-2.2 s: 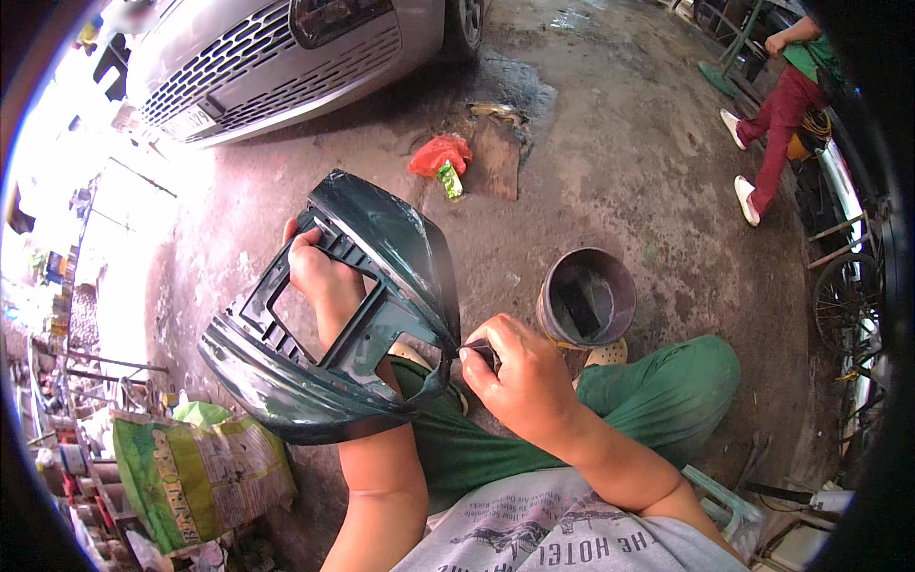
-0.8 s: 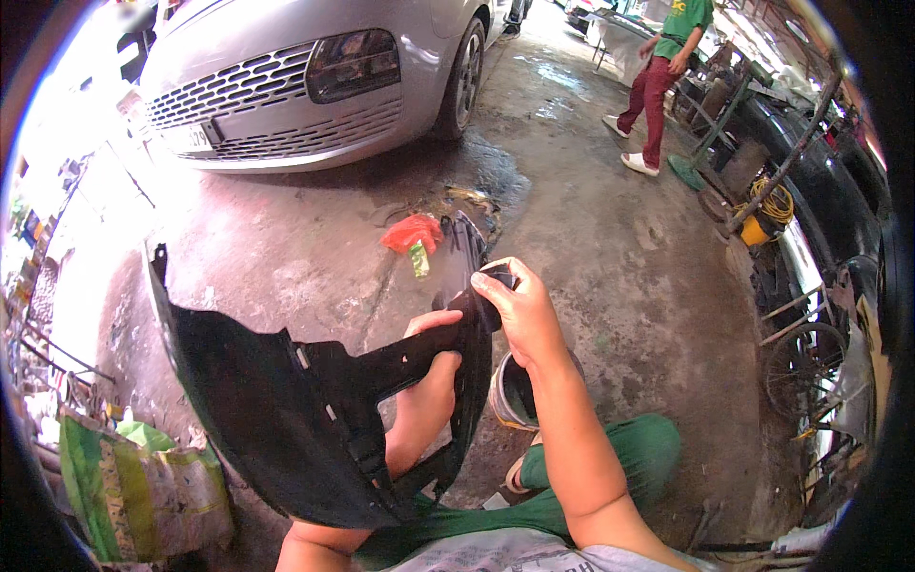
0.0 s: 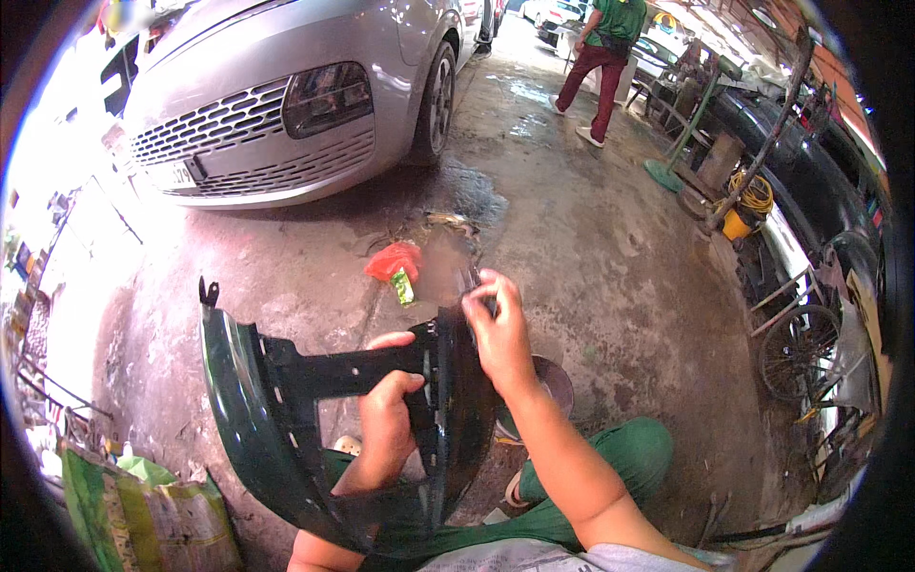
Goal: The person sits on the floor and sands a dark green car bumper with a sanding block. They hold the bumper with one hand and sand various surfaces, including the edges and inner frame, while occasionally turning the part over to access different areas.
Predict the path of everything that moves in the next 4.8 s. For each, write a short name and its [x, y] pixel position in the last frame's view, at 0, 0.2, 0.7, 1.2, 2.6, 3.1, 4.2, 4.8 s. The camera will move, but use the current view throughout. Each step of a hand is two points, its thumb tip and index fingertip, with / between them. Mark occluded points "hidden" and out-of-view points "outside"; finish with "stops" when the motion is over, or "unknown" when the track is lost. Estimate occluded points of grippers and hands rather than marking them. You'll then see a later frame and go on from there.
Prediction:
dark green plastic bumper panel: [350, 400] [356, 403] [377, 407] [374, 402] [355, 398] [358, 393] [336, 392] [344, 388]
black sanding pad: [483, 297] [499, 298] [516, 286] hidden [454, 378] hidden hidden hidden
left hand: [417, 387]/[411, 340] [418, 389]/[416, 345] [379, 376]/[386, 326] [363, 372]/[368, 320] [349, 357]/[345, 299] [354, 332]/[350, 289] [304, 332]/[292, 310] [304, 331]/[293, 307]
right hand: [466, 303]/[475, 300] [479, 300]/[489, 296] [505, 274]/[514, 268] [511, 368]/[446, 334] [433, 379]/[441, 370] [396, 459]/[404, 454] [375, 477]/[385, 470] [386, 450]/[397, 443]

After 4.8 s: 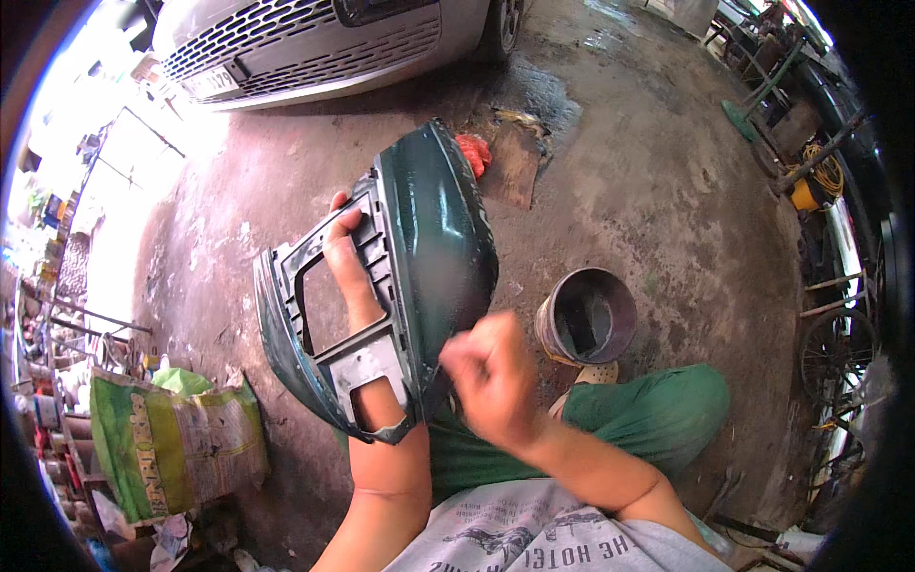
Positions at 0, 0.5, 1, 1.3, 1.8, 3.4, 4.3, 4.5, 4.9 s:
dark green plastic bumper panel: [397, 279] [387, 267] [387, 264] [387, 275] [379, 316] [492, 303] [537, 310] [514, 272] [516, 261]
black sanding pad: hidden [549, 282] [483, 330] [517, 279] [495, 402] [649, 268] [682, 240] [661, 230] [668, 260]
left hand: [356, 212]/[344, 187] [338, 223]/[343, 190] [338, 229]/[345, 201] [344, 224]/[345, 199] [443, 238]/[440, 204] [447, 291]/[436, 264] [608, 230]/[573, 189] [580, 210]/[561, 203] [570, 226]/[557, 221]
right hand: [444, 355]/[459, 348] [548, 260]/[544, 263] [453, 333]/[473, 332] [497, 267]/[517, 266] [472, 405]/[491, 389] [649, 249]/[631, 234] [670, 231]/[661, 204] [641, 221]/[635, 198] [660, 234]/[659, 236]

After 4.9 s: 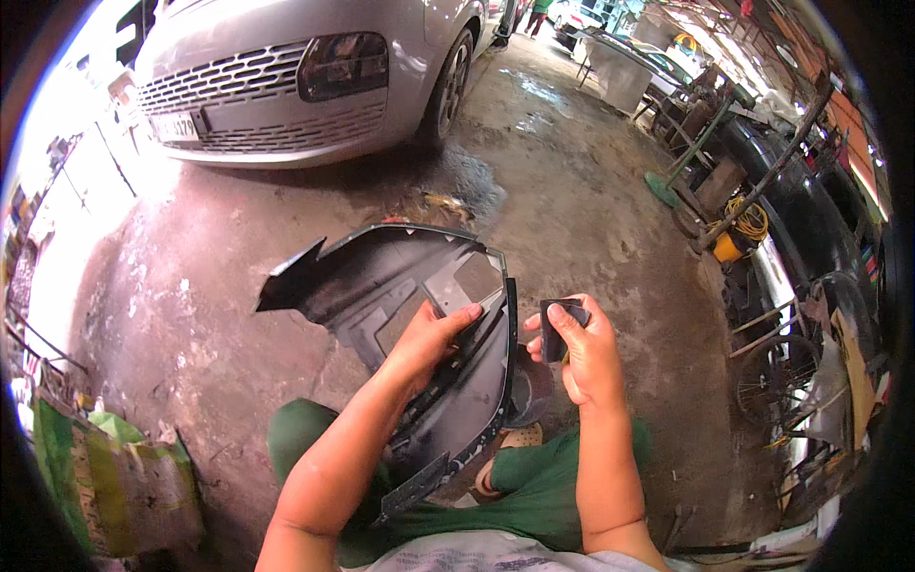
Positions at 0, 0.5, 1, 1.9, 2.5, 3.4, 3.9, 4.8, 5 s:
dark green plastic bumper panel: [429, 336] [427, 348] [418, 348] [367, 356] [352, 352] [308, 361] [314, 368] [313, 371] [302, 373]
black sanding pad: [560, 326] [521, 295] [512, 288] [417, 419] [414, 420] [383, 463] [383, 464] [383, 460] [389, 470]
left hand: [475, 304]/[466, 300] [466, 306]/[458, 297] [453, 296]/[446, 289] [361, 260]/[380, 273] [337, 247]/[356, 257] [257, 255]/[286, 268] [264, 254]/[295, 272] [253, 255]/[287, 274] [239, 268]/[273, 284]
right hand: [551, 305]/[552, 307] [503, 297]/[516, 296] [490, 288]/[507, 282] [400, 426]/[423, 421] [395, 422]/[417, 416] [373, 462]/[388, 451] [376, 471]/[389, 460] [374, 465]/[390, 459] [380, 471]/[391, 463]

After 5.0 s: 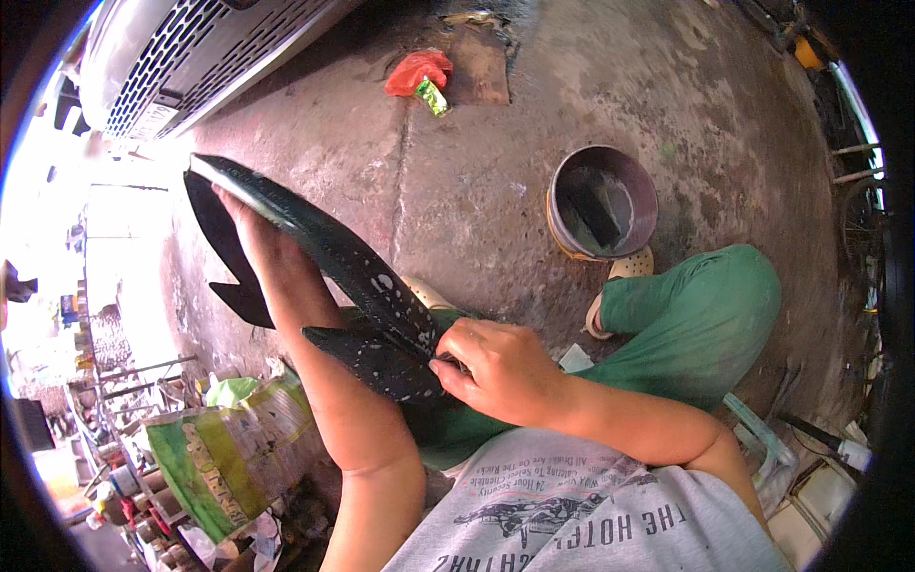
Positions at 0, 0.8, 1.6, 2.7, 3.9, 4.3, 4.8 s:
dark green plastic bumper panel: [336, 265] [331, 255] [324, 240] [302, 219] [302, 211] [300, 205] [319, 197]
black sanding pad: [450, 363] [438, 349] [414, 364] [408, 353] [429, 161] [299, 46] [246, 67]
left hand: [219, 197]/[263, 188] [208, 199]/[244, 186] [223, 190]/[259, 178] [209, 175]/[264, 159] [255, 133]/[292, 118] [266, 121]/[297, 104] [257, 133]/[313, 104]
right hand: [439, 367]/[450, 353] [436, 356]/[436, 346] [425, 368]/[398, 340] [419, 363]/[393, 339] [395, 180]/[420, 164] [272, 81]/[304, 64] [216, 106]/[247, 83]

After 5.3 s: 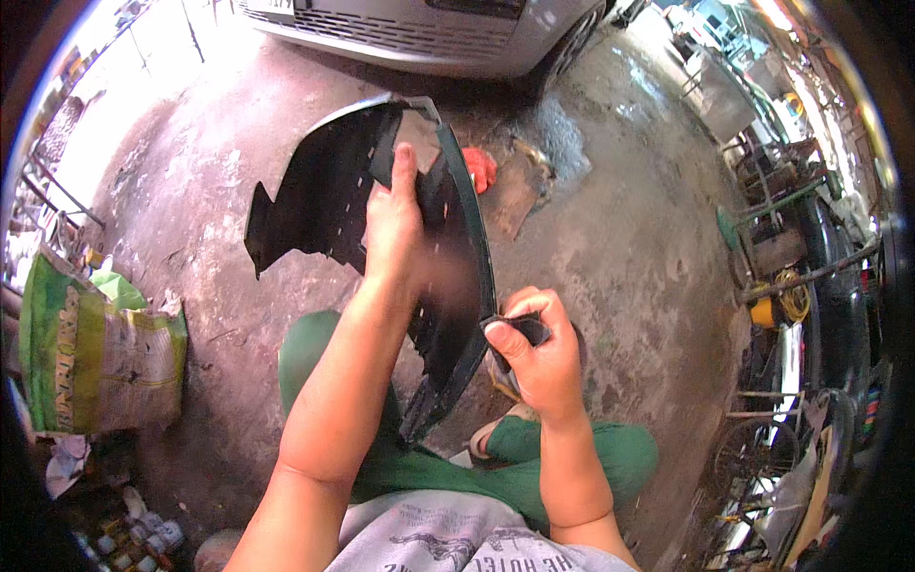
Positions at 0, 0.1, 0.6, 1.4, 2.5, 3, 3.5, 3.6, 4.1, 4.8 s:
dark green plastic bumper panel: [407, 236] [410, 242] [386, 276] [435, 274] [381, 265] [386, 243] [387, 252] [392, 246] [381, 248] [361, 284]
black sanding pad: [520, 332] [502, 363] [501, 401] [495, 342] [490, 358] [456, 389] [446, 399] [450, 393] [454, 398] [456, 423]
left hand: [405, 144]/[438, 173] [393, 146]/[427, 173] [308, 150]/[355, 153] [352, 150]/[438, 149] [385, 204]/[400, 206] [367, 175]/[387, 177] [372, 179]/[375, 182] [379, 181]/[382, 190] [352, 179]/[369, 182] [325, 183]/[347, 189]
right hand: [486, 330]/[509, 320] [469, 362]/[491, 354] [484, 392]/[490, 387] [502, 326]/[497, 329] [495, 336]/[491, 340] [445, 387]/[457, 371] [443, 393]/[451, 376] [440, 389]/[448, 373] [436, 390]/[444, 374] [453, 420]/[458, 400]

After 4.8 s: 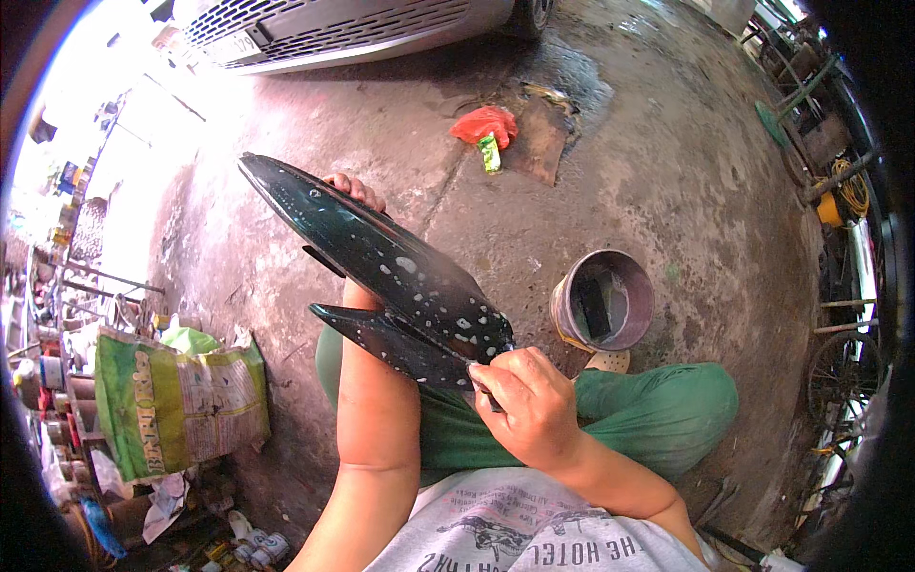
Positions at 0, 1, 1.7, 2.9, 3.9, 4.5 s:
dark green plastic bumper panel: [383, 272] [420, 212] [398, 197] [466, 113] [408, 162] [463, 185]
black sanding pad: [486, 392] [466, 360] [467, 340] [757, 175] hidden [649, 229]
left hand: [321, 190]/[341, 189] [377, 163]/[417, 178] [434, 145]/[461, 180] [452, 169]/[479, 148] [360, 150]/[375, 124] [442, 175]/[452, 175]
right hand: [487, 389]/[481, 368] [461, 357]/[447, 329] [458, 335]/[453, 314] [766, 137]/[731, 172] [581, 312]/[580, 311] [629, 213]/[631, 216]

